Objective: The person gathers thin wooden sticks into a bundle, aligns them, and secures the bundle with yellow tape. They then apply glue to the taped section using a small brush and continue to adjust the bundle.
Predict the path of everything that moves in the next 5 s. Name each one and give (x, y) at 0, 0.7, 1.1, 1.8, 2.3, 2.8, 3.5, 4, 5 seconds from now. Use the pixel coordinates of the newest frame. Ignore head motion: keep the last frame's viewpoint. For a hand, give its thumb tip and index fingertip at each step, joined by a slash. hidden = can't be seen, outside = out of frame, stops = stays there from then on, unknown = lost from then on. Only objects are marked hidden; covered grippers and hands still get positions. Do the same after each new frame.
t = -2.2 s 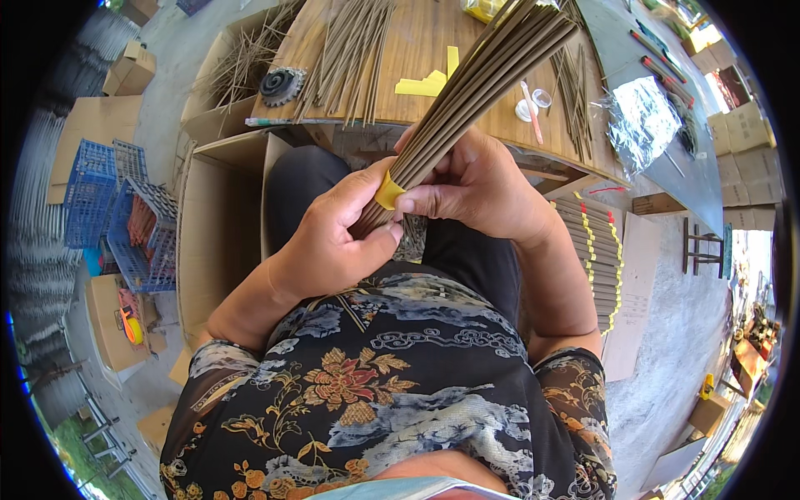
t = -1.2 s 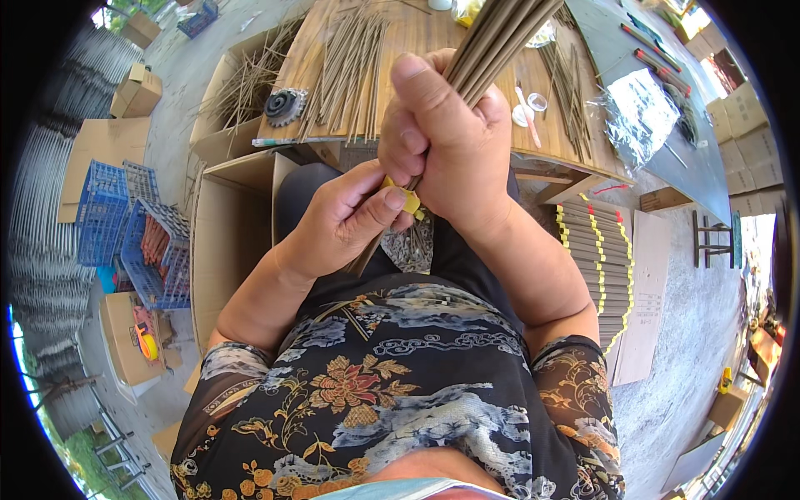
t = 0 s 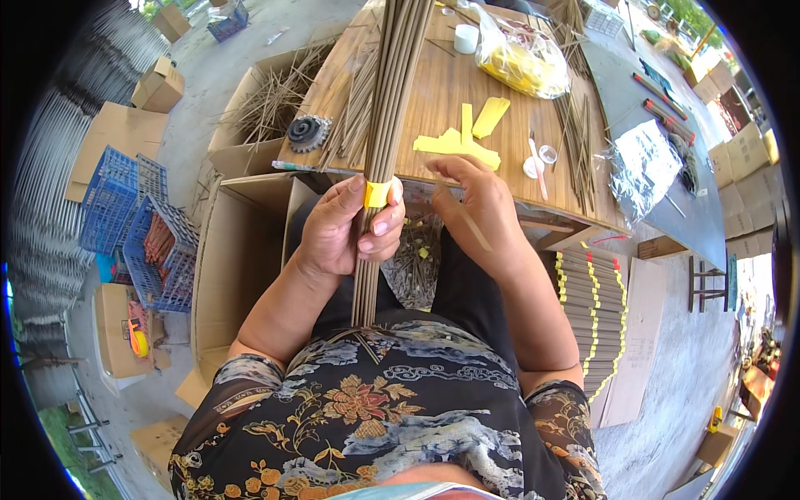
bundle of thin wooden sticks: (380, 162) (396, 175) (397, 174) (375, 183) (369, 180) (360, 180) (347, 180) (343, 176) (340, 177)
yellow paper strip: (378, 194) (388, 199) (392, 199) (385, 192) (396, 151) (483, 153) stops
left hand: (351, 172)/(393, 201) (370, 182)/(404, 201) (373, 178)/(404, 203) (342, 174)/(399, 203) (364, 179)/(398, 167) (357, 169)/(384, 175) (350, 173)/(355, 193) (345, 171)/(352, 184) (339, 169)/(349, 184)
right hand: (440, 189)/(433, 166) (381, 144)/(384, 158) (374, 149)/(398, 151) (377, 201)/(397, 177) (405, 140)/(409, 130) (377, 170)/(376, 156) (362, 5)/(366, 1) (401, 139)/(422, 143) (412, 136)/(421, 144)

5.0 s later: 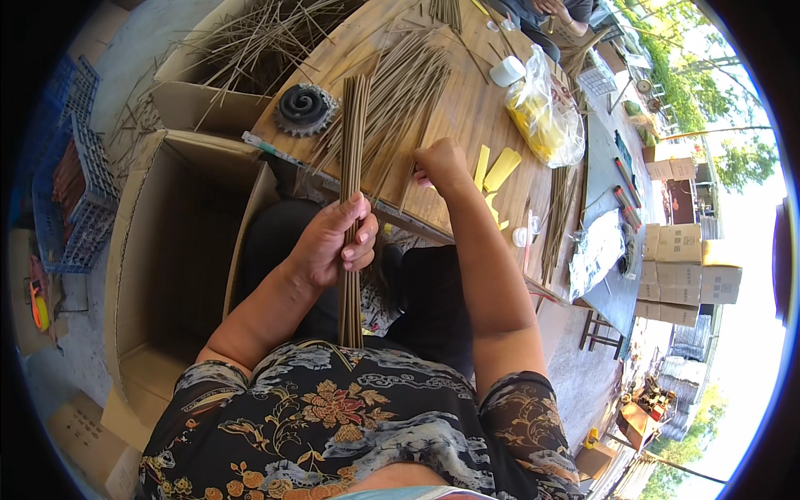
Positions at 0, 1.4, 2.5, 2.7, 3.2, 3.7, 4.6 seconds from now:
bundle of thin wooden sticks: (351, 203) (356, 235) (357, 245) (341, 204) (350, 210) (483, 179) (488, 129)
left hand: (353, 192)/(361, 216) (342, 207)/(372, 230) (365, 207)/(386, 225) (385, 195)/(380, 193) (371, 129)/(362, 167) (589, 228)/(543, 228) (533, 158)/(507, 169)
right hand: (416, 154)/(421, 166) (386, 307)/(399, 309) (353, 346)/(365, 333) (367, 310)/(389, 303) (371, 309)/(393, 305) (418, 242)/(430, 221) (431, 174)/(437, 163)

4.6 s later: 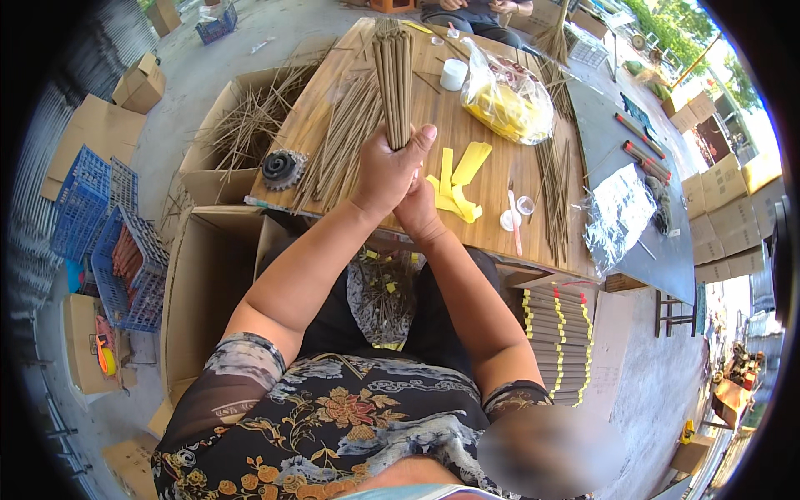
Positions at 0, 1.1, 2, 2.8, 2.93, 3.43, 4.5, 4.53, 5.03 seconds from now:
bundle of thin wooden sticks: (399, 125) (381, 252) (380, 329) (374, 299) (367, 292) (350, 273) (343, 296) stops
yellow paper strip: (464, 205) (464, 205) (464, 205) (464, 205) (464, 205) (461, 191) (343, 325) (344, 325) (351, 330)
left hand: (430, 128)/(415, 149) (404, 281)/(397, 276) (363, 342)/(376, 352) (348, 324)/(360, 346) (344, 315)/(355, 340) (332, 290)/(345, 316) (333, 301)/(350, 325) stops
right hand: (380, 182)/(385, 172) (409, 251)/(409, 200) (405, 256)/(404, 300) (379, 234)/(382, 271) (384, 210)/(381, 245) (457, 195)/(474, 189) (341, 317)/(336, 307) (341, 317)/(337, 307) (347, 317)/(348, 307)

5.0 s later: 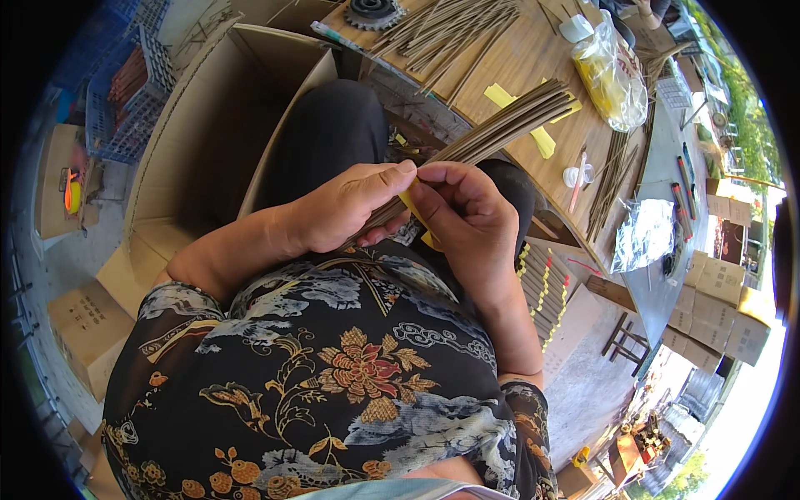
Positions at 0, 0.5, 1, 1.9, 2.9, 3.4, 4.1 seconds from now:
bundle of thin wooden sticks: (425, 171) (430, 170) (433, 172) (444, 161) (447, 167) (459, 189) (458, 199)
yellow paper strip: (414, 209) (421, 213) (421, 211) (424, 184) (397, 155) (407, 180) (413, 198)
left hand: (409, 162)/(416, 207) (410, 171)/(410, 207) (408, 170)/(416, 208) (415, 174)/(432, 169) (427, 188)/(434, 153) (432, 203)/(440, 141) (432, 196)/(447, 200)
right hand: (420, 192)/(422, 180) (422, 196)/(422, 178) (418, 203)/(438, 157) (423, 199)/(433, 204) (427, 202)/(422, 205) (444, 221)/(418, 201) (436, 229)/(422, 186)

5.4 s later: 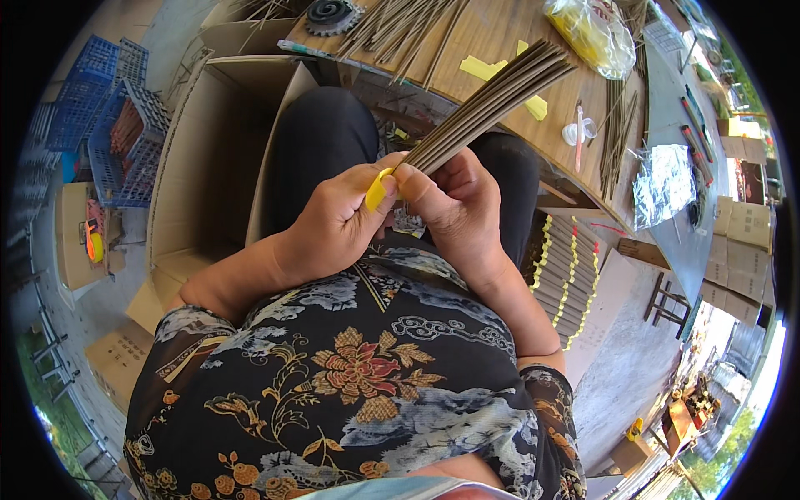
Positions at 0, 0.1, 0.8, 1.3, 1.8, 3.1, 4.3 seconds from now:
bundle of thin wooden sticks: (425, 156) (424, 156) (427, 147) (428, 148) (426, 156) (510, 82) (504, 79)
yellow paper strip: (378, 190) (381, 192) (409, 186) (410, 177) (401, 181) (493, 111) (492, 105)
left hand: (394, 192)/(410, 162) (394, 198)/(405, 158) (397, 194)/(409, 138) (399, 190)/(411, 139) (397, 198)/(418, 152) (494, 94)/(500, 115) (487, 85)/(494, 104)
right hand: (408, 168)/(408, 162) (408, 168)/(408, 161) (417, 154)/(415, 160) (413, 173)/(416, 155) (410, 195)/(417, 164) (578, 143)/(579, 159) (599, 152)/(597, 161)

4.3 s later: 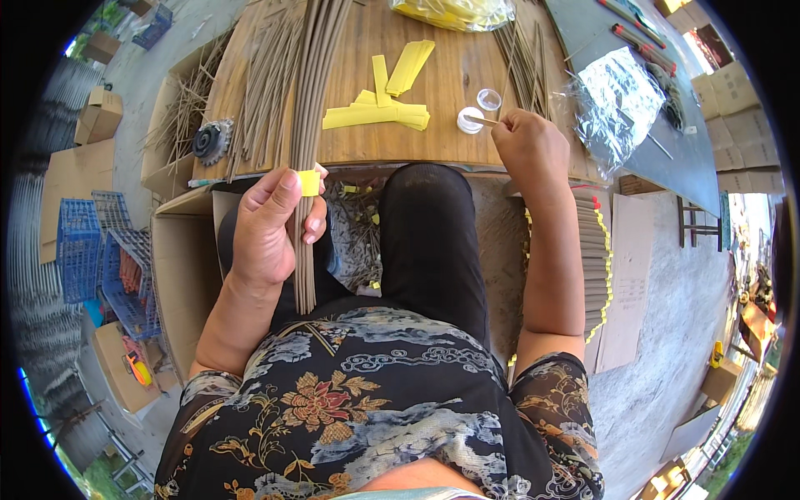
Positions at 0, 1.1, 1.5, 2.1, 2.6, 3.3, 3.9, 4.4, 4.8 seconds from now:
bundle of thin wooden sticks: (305, 150) (252, 207) (238, 218) (214, 238) (203, 266) (200, 279) (205, 272) (209, 265) (233, 213)
yellow paper strip: (308, 182) (258, 236) (245, 247) (226, 264) (218, 290) (214, 303) (219, 296) (223, 289) (244, 243)
small white glue spatula: (485, 121) (318, 232) (298, 245) (305, 247) (268, 288) (262, 308) (283, 299) (285, 305) (478, 117)
left hand: (283, 175)/(317, 175) (227, 233)/(266, 216) (219, 249)/(259, 223) (196, 255)/(244, 240) (185, 282)/(235, 266) (181, 306)/(235, 277) unknown
right hand: (503, 124)/(509, 133) (371, 247)/(360, 236) (346, 257)/(336, 251) (352, 281)/(342, 270) (321, 323)/(312, 307) (316, 340)/(306, 330) (337, 330)/(328, 320) (351, 319)/(339, 309) (489, 150)/(497, 137)

